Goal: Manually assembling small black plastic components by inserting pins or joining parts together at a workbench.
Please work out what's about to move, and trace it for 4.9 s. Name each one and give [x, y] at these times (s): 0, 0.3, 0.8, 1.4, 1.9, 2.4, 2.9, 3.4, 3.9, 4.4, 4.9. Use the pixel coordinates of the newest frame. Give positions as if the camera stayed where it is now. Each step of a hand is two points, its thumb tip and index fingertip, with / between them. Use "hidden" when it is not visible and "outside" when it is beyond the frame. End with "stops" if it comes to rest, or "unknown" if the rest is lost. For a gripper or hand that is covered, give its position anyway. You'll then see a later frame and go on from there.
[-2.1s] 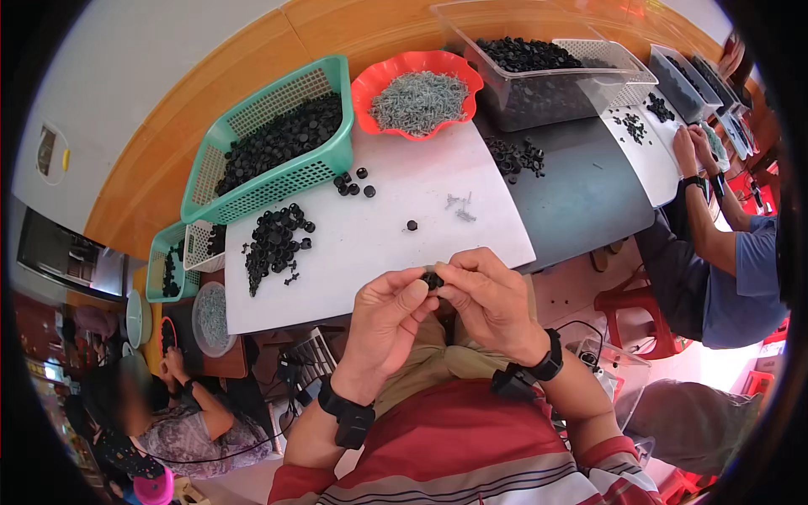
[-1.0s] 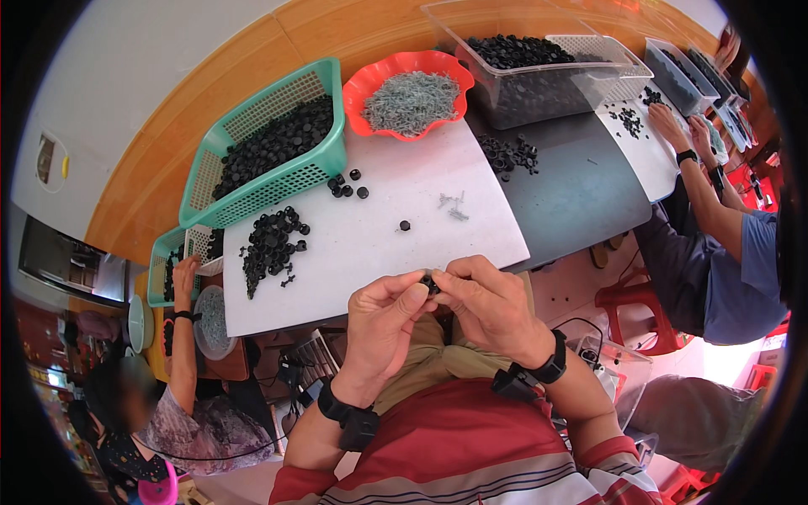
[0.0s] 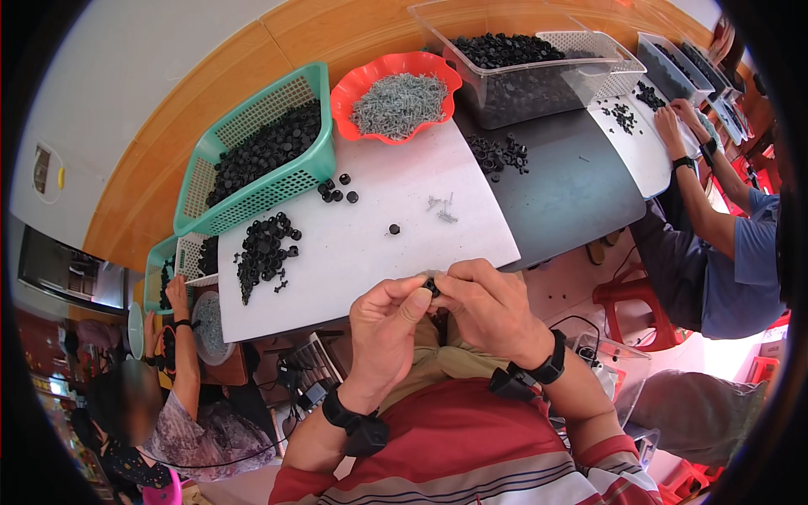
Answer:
black plastic wheel assembly: [431, 287] [433, 289] [424, 304] [413, 319] [401, 321] [394, 322] [394, 322] [286, 239] hidden hidden hidden
left hand: [417, 294]/[423, 282] [420, 297]/[423, 284] [415, 310]/[415, 300] [399, 320]/[393, 297] [389, 324]/[385, 306] [381, 323]/[377, 309] [382, 323]/[377, 311] [288, 246]/[280, 241] [251, 228]/[242, 218] [380, 244]/[371, 222] [398, 242]/[404, 230]
right hand: [437, 298]/[439, 277] [440, 298]/[442, 282] [433, 315]/[418, 289] [412, 336]/[392, 310] [399, 338]/[385, 314] [394, 334]/[381, 314] [390, 336]/[378, 315] [405, 327]/[394, 305] [425, 316]/[418, 303] [437, 308]/[432, 294] [463, 257]/[459, 245]

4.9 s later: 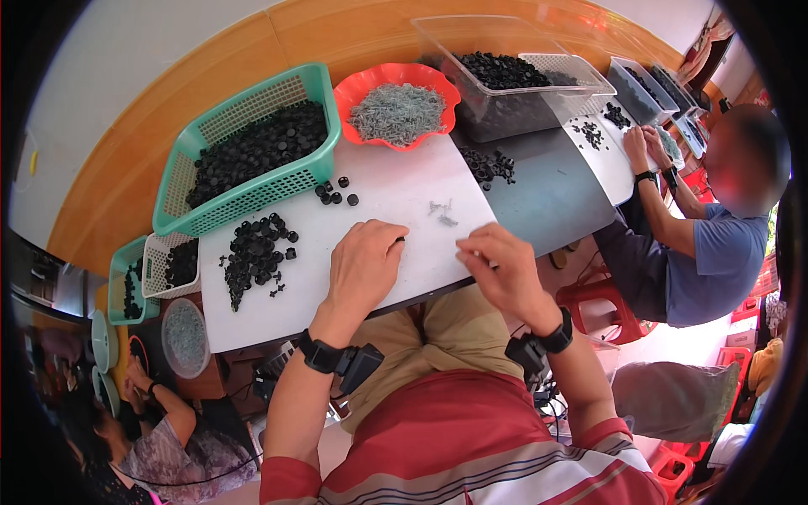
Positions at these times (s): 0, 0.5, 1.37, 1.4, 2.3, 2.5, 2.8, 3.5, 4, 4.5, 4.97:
round black plastic cap: [400, 239] [412, 255] [411, 251] [411, 252] [431, 267] [431, 268] [440, 273] [439, 271] [430, 265] [430, 265] [445, 267]
thin metal pin: hidden hidden [454, 219] [456, 223] [435, 265] [434, 267] [436, 269] [435, 267] [424, 261] [421, 264] [435, 267]
left hand: [397, 245]/[403, 233] [411, 260]/[413, 248] [412, 259]/[416, 247] [411, 259]/[415, 247] [420, 273]/[427, 258] [420, 273]/[424, 260] [425, 277]/[430, 266] [424, 273]/[429, 251] [411, 266]/[416, 252] [410, 267]/[415, 251] [300, 246]/[288, 230]
right hand: [464, 258]/[461, 247] [462, 211]/[454, 202] [468, 222]/[457, 210] [466, 226]/[457, 216] [440, 267]/[433, 258] [442, 272]/[432, 258] [438, 288]/[433, 259] [435, 284]/[429, 252] [433, 276]/[432, 260] [429, 276]/[433, 256] [441, 274]/[447, 255]

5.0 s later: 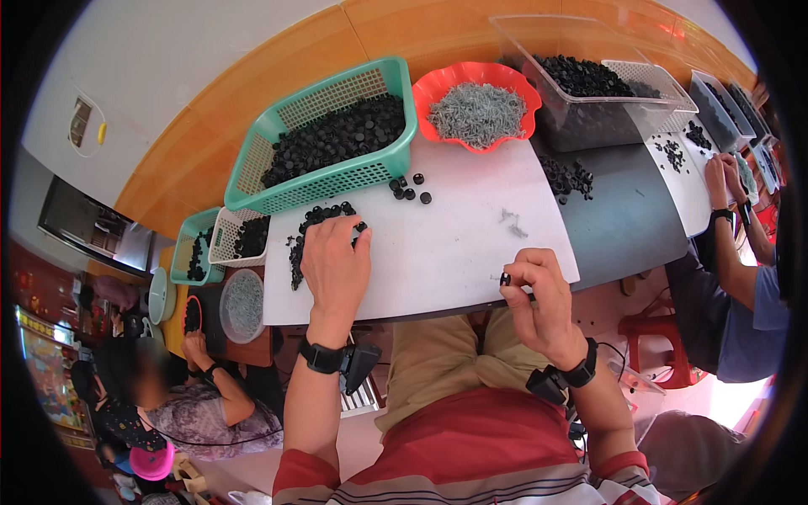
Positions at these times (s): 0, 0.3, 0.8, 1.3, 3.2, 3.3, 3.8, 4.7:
round black plastic cap: [505, 279] [513, 283] [512, 284] [513, 281] [470, 280] [471, 281] [472, 284] [478, 287]
small black plastic connector: hidden hidden hidden [395, 231] [459, 278] [460, 279] [465, 280] [473, 283]
left hand: [367, 236]/[357, 220] [362, 229]/[357, 220] [359, 234]/[353, 229] [398, 241]/[389, 238] [442, 278]/[453, 268] [445, 278]/[455, 269] [450, 281]/[460, 276] [462, 289]/[469, 280]
right hand: [502, 285]/[509, 267] [510, 289]/[517, 271] [508, 292]/[515, 273] [509, 289]/[516, 272] [471, 289]/[475, 270] [471, 291]/[475, 271] [475, 294]/[476, 275] [490, 299]/[486, 279]

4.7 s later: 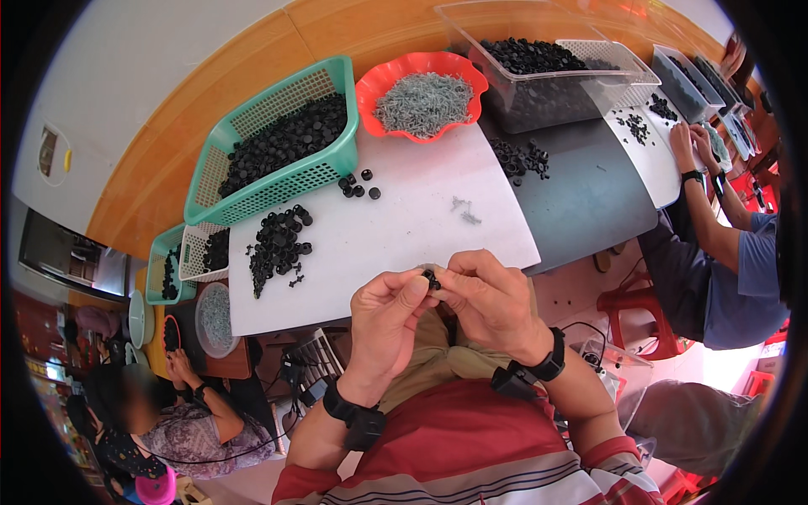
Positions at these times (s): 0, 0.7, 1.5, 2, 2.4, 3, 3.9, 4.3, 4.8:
round black plastic cap: [432, 279] [435, 279] [440, 295] [434, 302] [423, 308] [409, 308] [374, 222] [269, 139] hidden
left hand: [416, 282]/[423, 272] [420, 286]/[426, 280] [424, 299]/[424, 292] [417, 303]/[412, 302] [407, 307]/[404, 290] [392, 304]/[391, 289] [371, 296]/[372, 289] [365, 286]/[371, 280] [365, 291]/[369, 285]
right hand: [447, 290]/[437, 270] [451, 288]/[441, 269] [444, 303]/[437, 278] [432, 315]/[420, 289] [423, 324]/[411, 297] [409, 324]/[399, 300] [378, 240]/[373, 218] [277, 151]/[278, 136] [354, 181]/[349, 165]

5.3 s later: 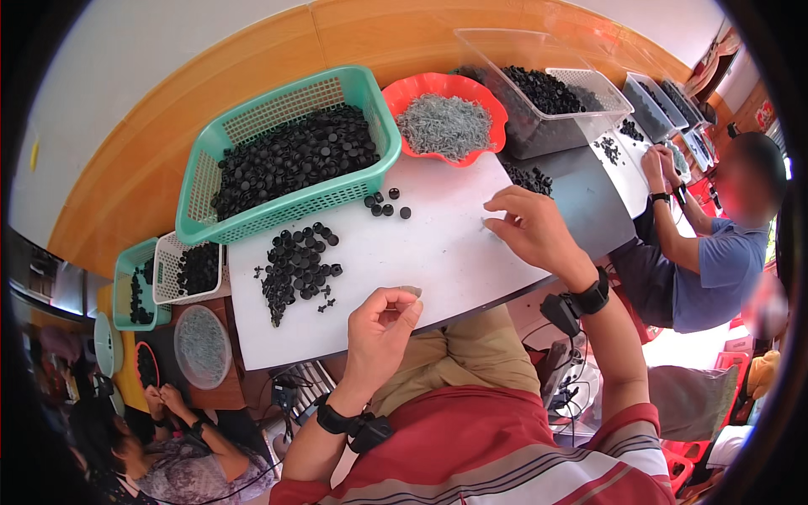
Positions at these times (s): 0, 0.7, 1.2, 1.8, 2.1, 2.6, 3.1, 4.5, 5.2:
thin metal pin: hidden hidden hidden hidden hidden hidden [496, 240] [512, 266] [514, 289]
round black plastic cap: [405, 212] [405, 212] [405, 212] [405, 212] [405, 212] [405, 212] [405, 212] [406, 214] [402, 241]
left hand: [417, 305]/[414, 301] [422, 273]/[413, 264] [430, 268]/[421, 262] [432, 268]/[422, 264] [431, 269]/[422, 265] [435, 268]/[428, 265] [471, 259]/[463, 252] [393, 224]/[399, 216] [309, 264]/[302, 253]
right hand: [491, 224]/[488, 210] [493, 211]/[484, 203] [494, 224]/[483, 220] [497, 225]/[492, 222] [499, 228]/[492, 225] [498, 229]/[495, 228] [505, 241]/[507, 229] [518, 273]/[522, 266] [517, 292]/[520, 284]

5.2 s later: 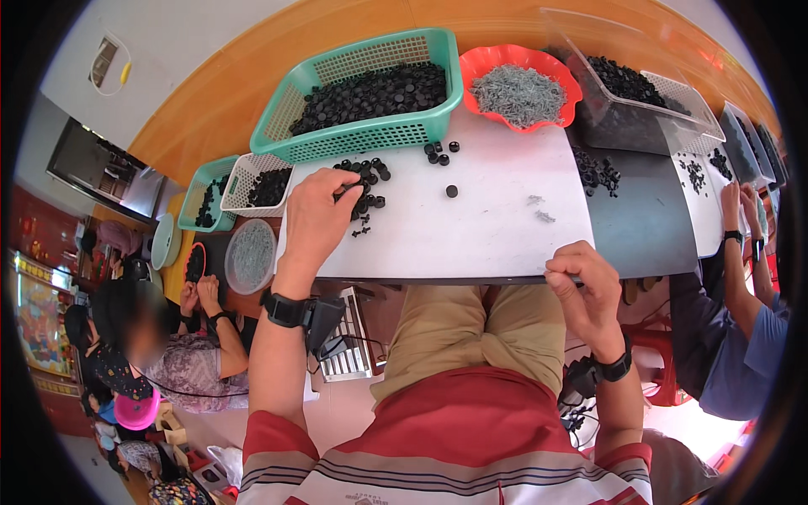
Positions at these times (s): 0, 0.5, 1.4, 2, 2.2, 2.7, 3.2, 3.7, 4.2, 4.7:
thin metal pin: [544, 269] [512, 278] [500, 285] [546, 214] [538, 206] hidden hidden hidden hidden hidden
bunch of black plastic caps: [439, 153] [439, 153] [436, 153] [388, 161] [395, 165] stops
left hand: [359, 192]/[356, 180] [411, 218]/[408, 200] [446, 185]/[441, 161] [397, 185]/[401, 174] [408, 196]/[414, 181] [405, 202]/[412, 186] [448, 205]/[446, 187] [474, 197]/[473, 186] stops
right hand: [548, 274]/[551, 266] [519, 279]/[519, 269] [507, 293]/[508, 286] [554, 227]/[555, 220] [550, 216]/[548, 210] [571, 195]/[569, 186] [614, 102]/[613, 88] [599, 143]/[578, 107] [598, 146]/[581, 126] [593, 146]/[593, 139]

